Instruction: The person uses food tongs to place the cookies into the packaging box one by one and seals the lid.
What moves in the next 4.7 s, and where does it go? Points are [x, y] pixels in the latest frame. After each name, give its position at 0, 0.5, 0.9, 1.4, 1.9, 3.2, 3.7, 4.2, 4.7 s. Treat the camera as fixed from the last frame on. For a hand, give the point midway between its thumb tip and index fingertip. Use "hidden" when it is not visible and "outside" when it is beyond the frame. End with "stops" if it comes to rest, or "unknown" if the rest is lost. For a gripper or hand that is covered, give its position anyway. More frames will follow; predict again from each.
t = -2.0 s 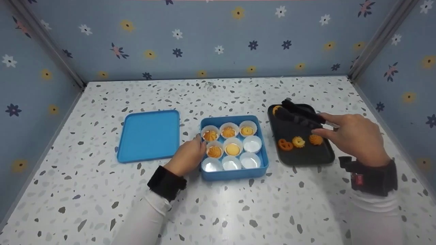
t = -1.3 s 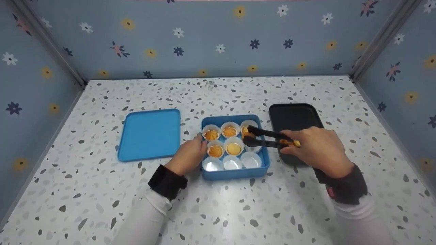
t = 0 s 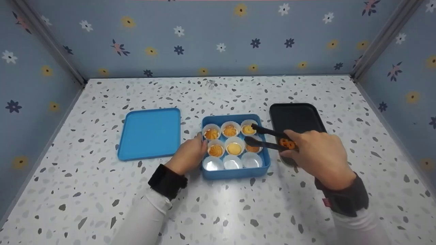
black food tongs: [276, 140] [314, 131] [310, 142] [313, 138] [313, 127] [313, 121] [302, 110] [300, 107] [300, 104]
pretzel-shaped cookie: [287, 144] [287, 144] [287, 144] [285, 137] [284, 123] [279, 112] [278, 112] [276, 112] [274, 111]
right hand: [280, 141] [313, 133] [309, 141] [312, 138] [310, 128] [311, 124] [299, 110] [299, 106] [303, 108]

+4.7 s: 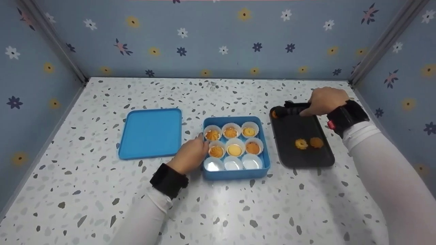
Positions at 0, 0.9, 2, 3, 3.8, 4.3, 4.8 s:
black food tongs: [300, 108] [287, 111] [292, 112] [294, 105] [230, 150] [222, 155] [222, 156]
pretzel-shaped cookie: [275, 114] [285, 117] [290, 120] [288, 114] [214, 160] [212, 163] [213, 165]
right hand: [303, 112] [289, 105] [294, 103] [302, 98] [241, 147] [233, 145] [233, 144]

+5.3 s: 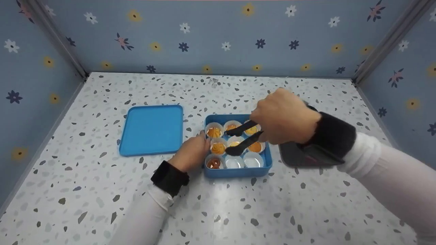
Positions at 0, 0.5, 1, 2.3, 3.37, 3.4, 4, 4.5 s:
black food tongs: [249, 134] [327, 122] [335, 138] [333, 145] [330, 143] stops
right hand: [262, 132] [322, 123] [335, 137] [332, 145] [330, 144] [329, 144] stops

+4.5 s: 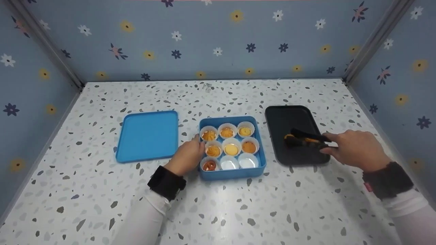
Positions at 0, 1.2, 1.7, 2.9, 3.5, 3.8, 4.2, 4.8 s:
black food tongs: [318, 140] [285, 139] [257, 155] [311, 131] [339, 144] [337, 144] [336, 144] [329, 142]
yellow swirl cookie: [289, 138] [251, 138] [227, 159] [229, 165] stops
ridged orange cookie: [311, 141] [311, 141] [311, 141] [311, 141] [311, 141] [311, 141] [307, 138] [300, 135]
right hand: [318, 141] [288, 139] [258, 151] [313, 132] [342, 146] [338, 147] [338, 147] [333, 144]

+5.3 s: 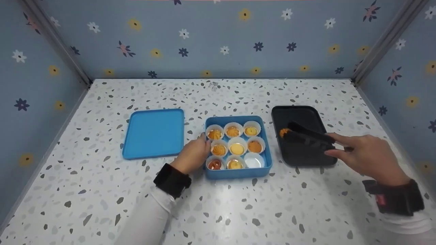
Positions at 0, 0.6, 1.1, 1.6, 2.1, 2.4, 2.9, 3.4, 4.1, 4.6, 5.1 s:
black food tongs: [319, 140] [284, 153] [278, 155] [276, 155] [277, 153] [287, 134] [331, 113] [342, 121] [343, 128] stops
ridged orange cookie: [284, 133] [254, 153] [254, 158] stops
right hand: [321, 142] [287, 151] [281, 151] [278, 152] [280, 151] [289, 131] [331, 114] [341, 125] [332, 108] [263, 126] [259, 133]

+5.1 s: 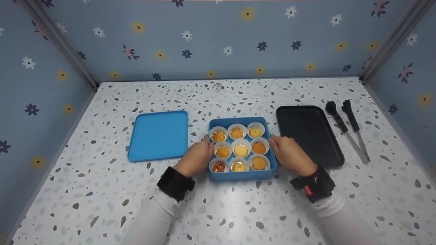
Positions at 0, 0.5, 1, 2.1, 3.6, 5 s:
blue box lid: [159, 136] [159, 136] [159, 136] [165, 127] [260, 119] [244, 138]
left hand: [205, 135] [198, 130] [126, 121] [133, 122] [216, 119] [207, 123]
right hand: [263, 135] [262, 135] [261, 134] [262, 134] [278, 120] [266, 131]

